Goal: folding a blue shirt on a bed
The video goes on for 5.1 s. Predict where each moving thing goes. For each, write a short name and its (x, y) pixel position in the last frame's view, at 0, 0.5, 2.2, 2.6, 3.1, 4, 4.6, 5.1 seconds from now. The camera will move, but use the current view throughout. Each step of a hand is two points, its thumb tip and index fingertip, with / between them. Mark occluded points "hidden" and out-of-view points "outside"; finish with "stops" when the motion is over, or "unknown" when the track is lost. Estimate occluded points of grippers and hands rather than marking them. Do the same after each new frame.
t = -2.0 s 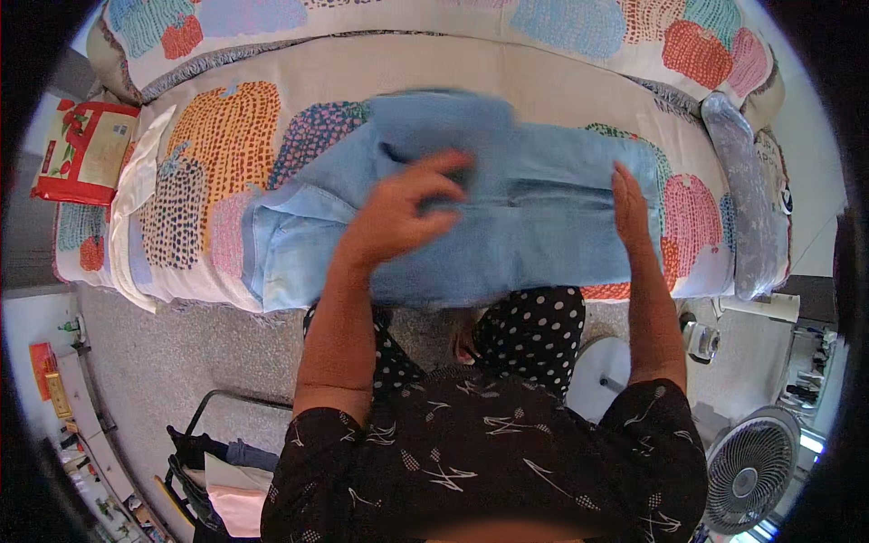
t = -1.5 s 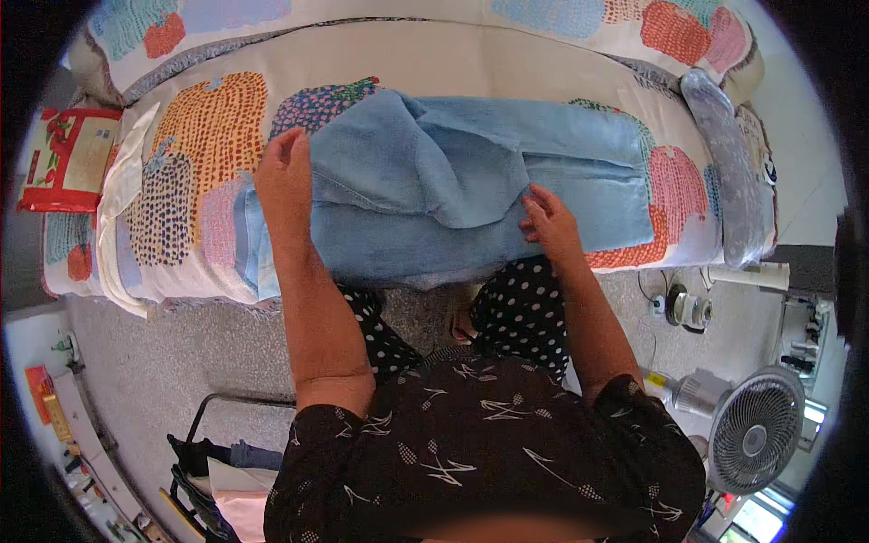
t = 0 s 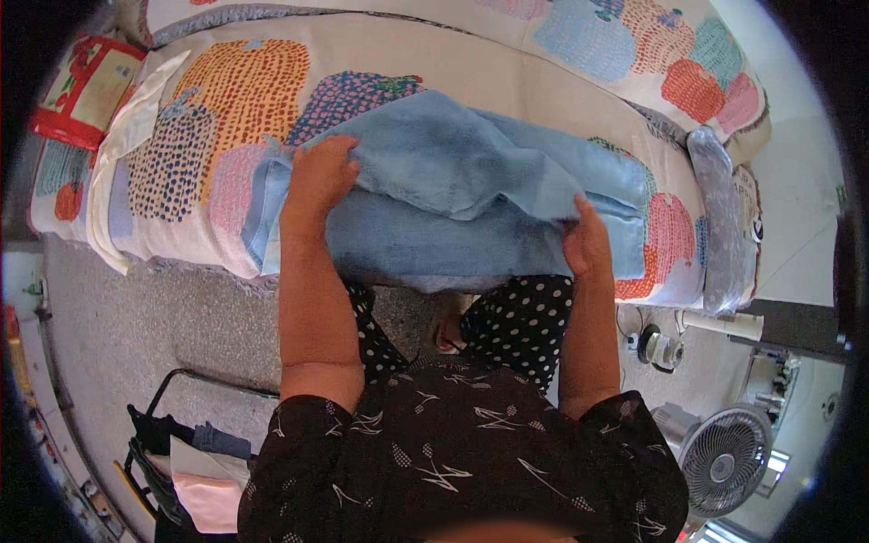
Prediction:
light blue shirt: (445, 198) (430, 205) (428, 163) (442, 159) (446, 158) (440, 173) (438, 172) (456, 174)
left hand: (348, 166)/(350, 144) (322, 176)/(336, 142) (447, 131)/(451, 106) (448, 118)/(437, 89) unknown
right hand: (580, 198)/(570, 187) (609, 184)/(599, 175) outside outside (498, 124)/(470, 118) (489, 99)/(462, 96) (511, 112)/(463, 101) (457, 147)/(419, 149)

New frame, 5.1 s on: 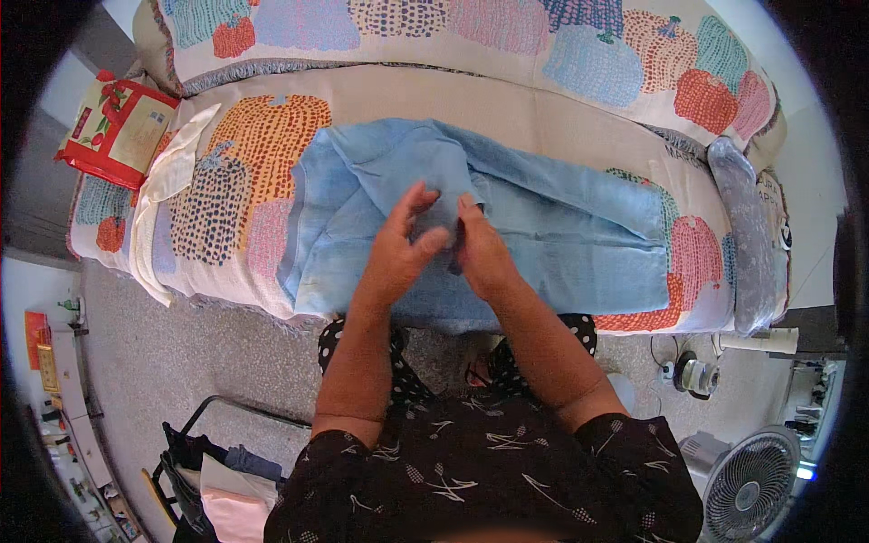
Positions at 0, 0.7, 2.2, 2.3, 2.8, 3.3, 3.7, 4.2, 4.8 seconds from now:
left hand: (440, 232)/(413, 185) (378, 204)/(383, 174) (332, 156)/(346, 136) (333, 158)/(349, 137) (333, 152)/(343, 138) (336, 151)/(343, 139) (368, 133)/(368, 115) (416, 156)/(442, 141) (417, 140)/(417, 136)
right hand: (467, 198)/(435, 200) (497, 136)/(475, 134) (521, 240)/(512, 244) (508, 238)/(502, 245) (527, 184)/(516, 190) (526, 156)/(530, 160) (537, 168)/(519, 174) (507, 235)/(507, 229) (519, 200)/(516, 197)

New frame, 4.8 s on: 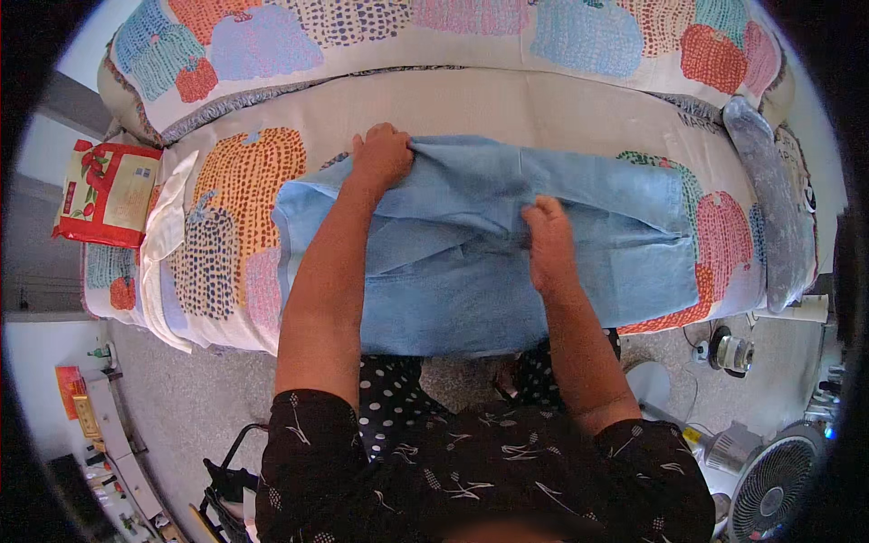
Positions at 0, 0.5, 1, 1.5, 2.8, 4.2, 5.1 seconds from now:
left hand: (404, 153)/(405, 148) (461, 175)/(453, 133) (458, 181)/(444, 143) (407, 176)/(406, 145) (304, 284)/(264, 277) (391, 207)/(390, 196) (403, 206)/(393, 181)
right hand: (523, 209)/(520, 204) (530, 171)/(520, 185) (498, 199)/(518, 168) (544, 265)/(550, 228) (586, 320)/(595, 304) (544, 198)/(540, 205) (565, 212)/(562, 204)

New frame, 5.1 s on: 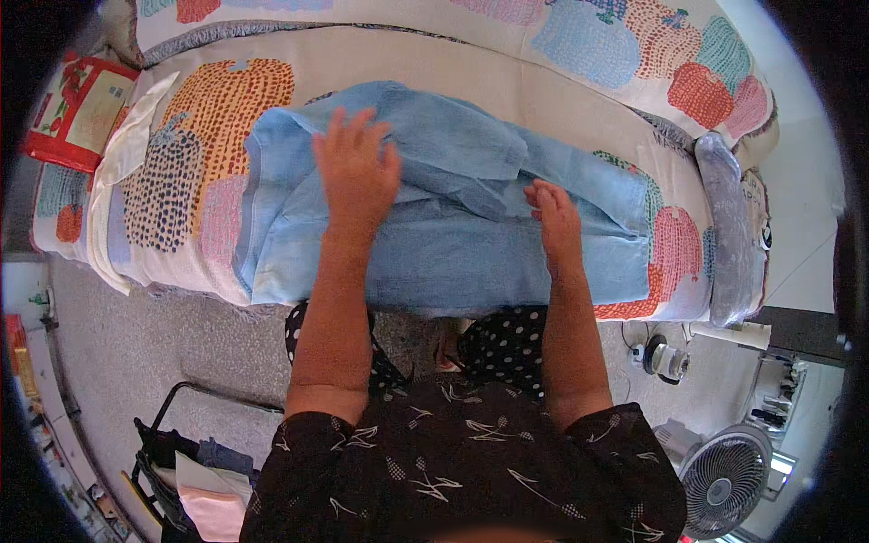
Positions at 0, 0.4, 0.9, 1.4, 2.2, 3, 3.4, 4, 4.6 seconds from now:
light blue shirt: (441, 201) (447, 203) (444, 200) (440, 198) (405, 189) (386, 200) (380, 199) (415, 195) (429, 204)
left hand: (389, 150)/(386, 124) (441, 216)/(437, 196) (436, 215)/(434, 200) (443, 218)/(439, 196) (435, 220)/(428, 211) (365, 191)/(356, 172) (364, 189)/(354, 164) (360, 196)/(347, 170) (312, 164)/(295, 147)
right hand: (540, 189)/(536, 184) (512, 137)/(481, 144) (506, 147)/(500, 145) (522, 129)/(546, 108) (355, 158)/(351, 121) (332, 93)/(332, 80) (322, 98)/(324, 73) (416, 121)/(426, 91) (536, 170)/(550, 142)

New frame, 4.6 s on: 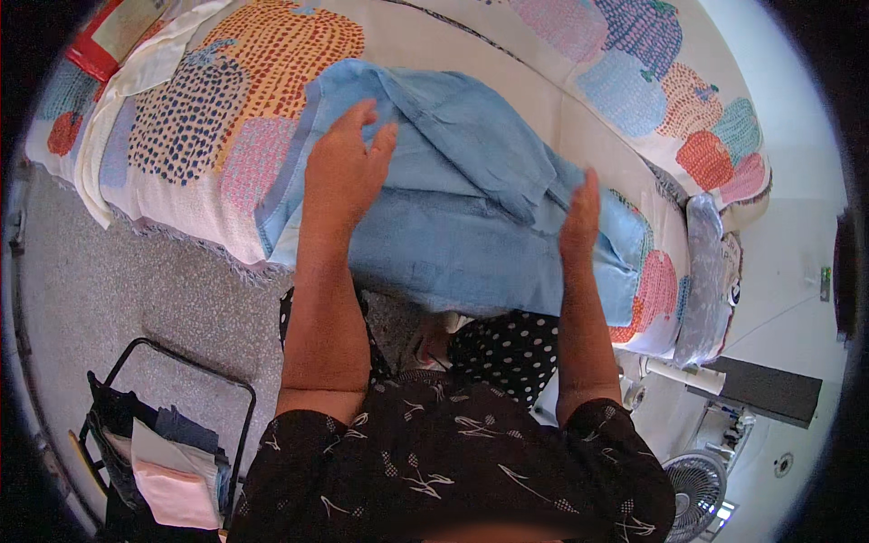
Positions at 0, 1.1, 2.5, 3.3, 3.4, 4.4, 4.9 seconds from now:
light blue shirt: (455, 198) (455, 198) (469, 205) (483, 203) (483, 203) (473, 203) (477, 200)
left hand: (389, 127)/(368, 105) (421, 126)/(404, 104) (476, 178)/(491, 140) (473, 186)/(482, 171) (471, 187)/(479, 174) (442, 160)/(446, 146) (447, 141)/(437, 108)
right hand: (568, 193)/(585, 172) (468, 264)/(483, 229) (540, 203)/(532, 196) (534, 208)/(544, 185) (535, 207)/(545, 184) (535, 194)/(542, 181) (453, 197)/(479, 159)

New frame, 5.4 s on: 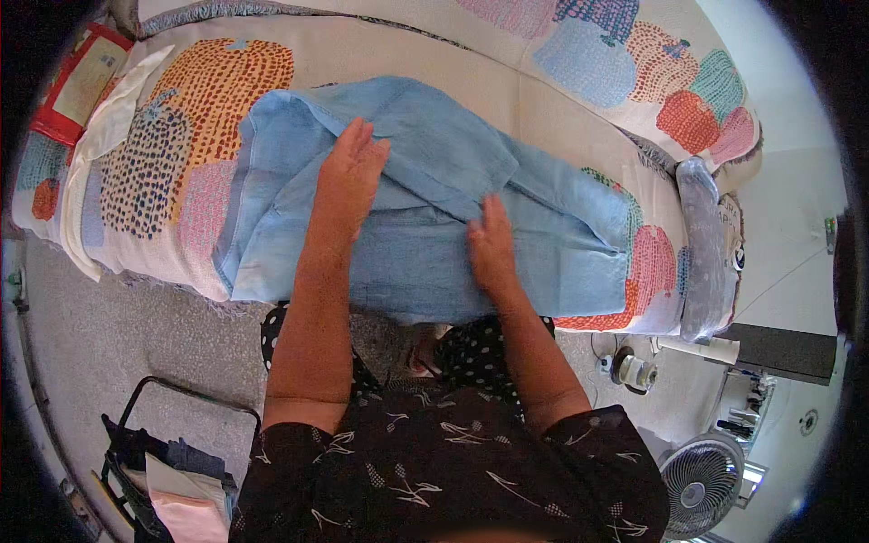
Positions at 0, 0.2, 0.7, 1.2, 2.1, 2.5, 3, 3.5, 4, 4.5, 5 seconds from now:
light blue shirt: (428, 206) (428, 206) (424, 206) (429, 204) (401, 199) (409, 215) (409, 215) (409, 215) (409, 215) (409, 196) (399, 203)
left hand: (382, 141)/(360, 123) (384, 147)/(361, 126) (424, 171)/(403, 138) (418, 214)/(411, 197) (438, 226)/(427, 209) (390, 184)/(373, 166) (321, 186)/(309, 165) (271, 160)/(267, 141) (203, 183)/(198, 171) (172, 179)/(186, 158) (177, 177)/(191, 157)
right hand: (469, 223)/(485, 194) (522, 194)/(515, 187) (511, 160)/(489, 161) (521, 169)/(504, 163) (442, 134)/(453, 107) (477, 241)/(490, 202) (421, 302)/(439, 254) (416, 302)/(421, 261) (424, 282)/(430, 244) (407, 170)/(412, 142) (387, 176)/(387, 163)

